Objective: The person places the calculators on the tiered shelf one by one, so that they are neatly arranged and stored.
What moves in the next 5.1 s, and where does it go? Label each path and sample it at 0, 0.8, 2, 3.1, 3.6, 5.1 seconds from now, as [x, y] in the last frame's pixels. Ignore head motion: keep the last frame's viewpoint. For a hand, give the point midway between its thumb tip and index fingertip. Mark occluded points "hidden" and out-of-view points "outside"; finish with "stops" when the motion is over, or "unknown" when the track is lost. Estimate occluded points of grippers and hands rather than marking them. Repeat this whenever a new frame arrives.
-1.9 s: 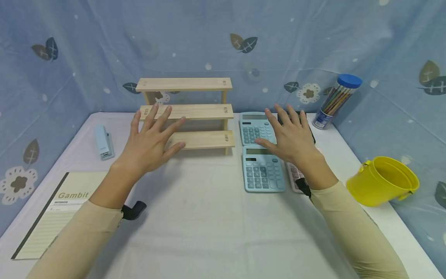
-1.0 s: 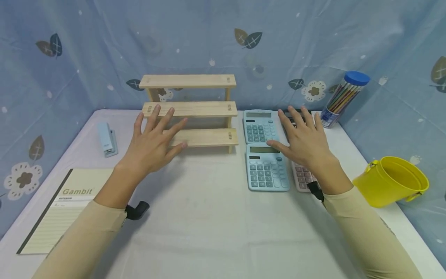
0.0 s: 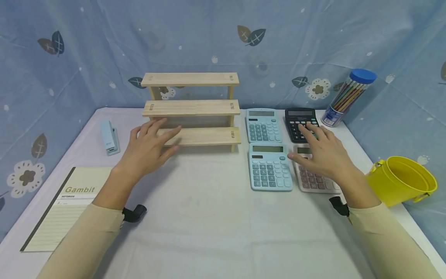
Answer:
pink calculator: [315, 170] [315, 170] [311, 150] [274, 124] [251, 111] [199, 79]
left hand: [179, 138] [166, 143] [156, 135] stops
right hand: [297, 140] [307, 156] [312, 144] [276, 119] [253, 106] [196, 75]

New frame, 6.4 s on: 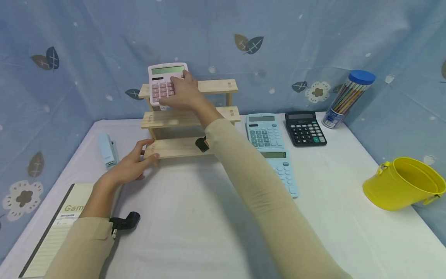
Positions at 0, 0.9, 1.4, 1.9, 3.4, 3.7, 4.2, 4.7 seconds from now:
right hand: [164, 87] [162, 86] [169, 86] [183, 90] [264, 133] [271, 143] [272, 154] [264, 164]

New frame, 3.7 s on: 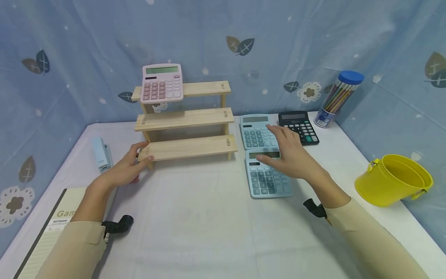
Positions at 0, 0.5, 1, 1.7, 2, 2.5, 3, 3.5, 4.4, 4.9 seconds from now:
light blue calculator: [268, 174] [268, 174] [267, 173] [269, 172] [270, 170] [273, 160] [265, 140] [251, 121] [223, 88] [211, 83]
right hand: [265, 143] [266, 154] [258, 163] [263, 169] [269, 168] [276, 156] [271, 137] [257, 116] [226, 85] [212, 79]

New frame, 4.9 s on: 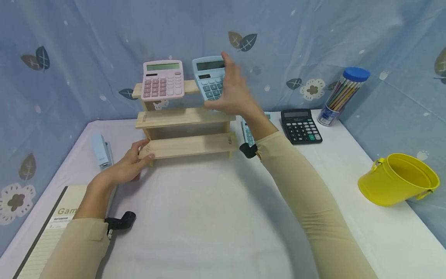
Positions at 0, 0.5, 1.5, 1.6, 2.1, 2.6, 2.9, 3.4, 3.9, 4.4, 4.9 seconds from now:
light blue calculator: [213, 80] [205, 79] stops
right hand: [213, 76] [203, 75] [202, 77] [202, 76] [201, 76] [204, 72] [209, 72] [226, 82] [241, 93] [261, 100] [277, 105]

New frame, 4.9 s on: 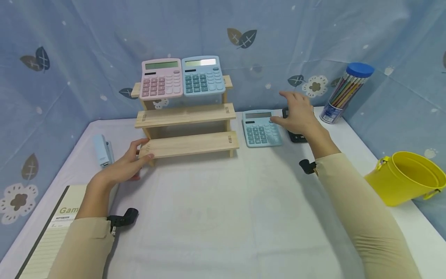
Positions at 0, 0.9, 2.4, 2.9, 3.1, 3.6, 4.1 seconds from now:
black calculator: [302, 125] [302, 125] [300, 120] [295, 112] [293, 115] [285, 114] [270, 115]
right hand: [278, 103] [296, 112] [301, 114] [296, 110] [294, 112] [288, 114] [273, 117]

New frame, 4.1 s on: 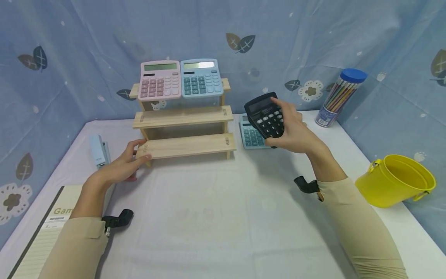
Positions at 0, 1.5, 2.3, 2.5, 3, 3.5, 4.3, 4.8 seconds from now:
black calculator: [268, 118] [214, 126] [195, 123] [189, 122] [179, 118] [170, 116] [165, 115] [162, 113]
right hand: [270, 119] [216, 133] [195, 128] [190, 126] [179, 125] [169, 120] [167, 120] [162, 117]

